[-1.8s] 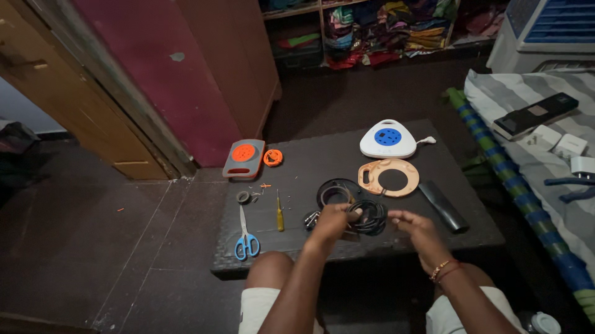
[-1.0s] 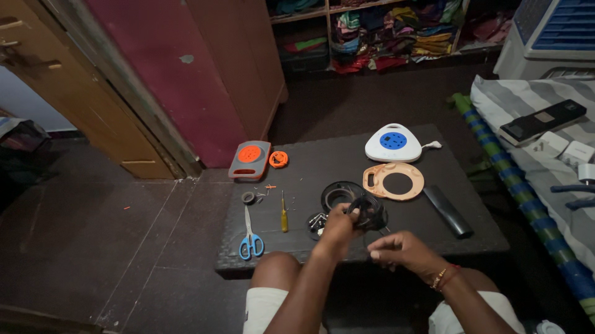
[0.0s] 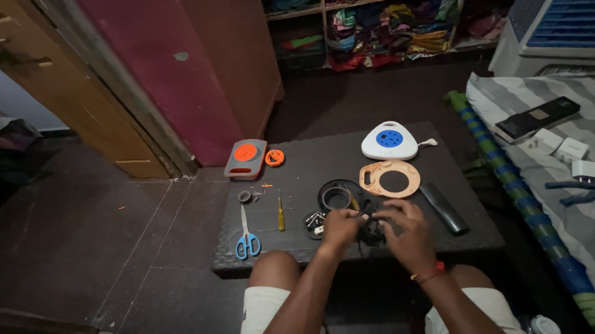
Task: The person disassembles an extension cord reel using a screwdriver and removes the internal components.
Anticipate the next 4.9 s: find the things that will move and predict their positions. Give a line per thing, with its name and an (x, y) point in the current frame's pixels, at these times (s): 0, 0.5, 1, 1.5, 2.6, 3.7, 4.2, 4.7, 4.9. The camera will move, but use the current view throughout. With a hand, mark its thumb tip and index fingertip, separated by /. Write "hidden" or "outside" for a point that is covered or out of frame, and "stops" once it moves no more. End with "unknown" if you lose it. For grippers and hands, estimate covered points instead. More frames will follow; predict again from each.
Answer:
coiled black power cord: (371, 228) (363, 230) (359, 219) (363, 219) (366, 223) (373, 216) (364, 211) (376, 216) (379, 215)
left hand: (366, 217)/(363, 218) (362, 214)/(356, 216) (351, 214)/(345, 206) (353, 220)/(360, 214) (359, 211)/(352, 206) (373, 226)/(371, 210) (356, 209)/(360, 209) (368, 225)/(374, 212) (372, 230)/(381, 214)
right hand: (383, 225)/(378, 216) (372, 225)/(375, 218) (406, 204)/(400, 208) (382, 222)/(377, 218) (384, 222)/(380, 213) (398, 212)/(387, 207) (378, 228)/(377, 211) (388, 222)/(389, 215) (391, 223)/(389, 215)

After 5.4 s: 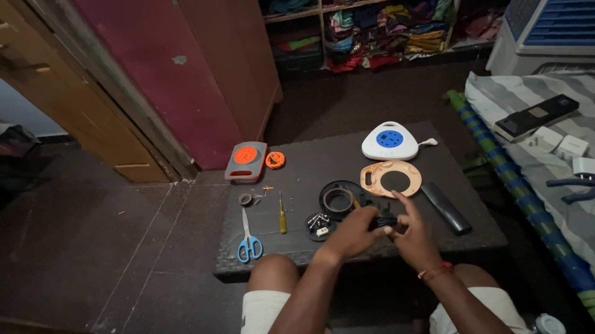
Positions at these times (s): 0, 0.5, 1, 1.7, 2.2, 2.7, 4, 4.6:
coiled black power cord: (383, 222) (397, 223) (417, 230) (378, 212) (387, 218) (389, 223) (382, 224) (382, 258)
left hand: (389, 230)/(379, 221) (402, 221)/(390, 211) (425, 215)/(409, 215) (377, 210)/(376, 210) (394, 221)/(389, 208) (390, 221)/(383, 209) (379, 218)/(380, 210) (375, 251)/(379, 252)
right hand: (385, 230)/(392, 193) (402, 229)/(392, 222) (432, 224)/(419, 237) (433, 221)/(432, 219) (408, 232)/(412, 231) (398, 231)/(390, 220) (441, 222)/(439, 215) (409, 232)/(396, 228)

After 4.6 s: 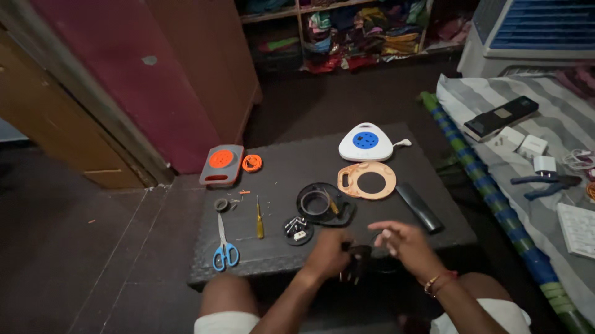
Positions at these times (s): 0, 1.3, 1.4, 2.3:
coiled black power cord: (357, 259) (319, 210) (321, 210) (331, 218)
long black plastic case: (418, 207) (413, 200) (413, 200) (450, 207)
left hand: (350, 253)/(353, 253) (325, 215)/(320, 211) (323, 216)/(321, 211) (337, 222)/(332, 219)
right hand: (382, 233)/(370, 229) (413, 210)/(420, 199) (421, 212)/(434, 198) (411, 224)/(426, 207)

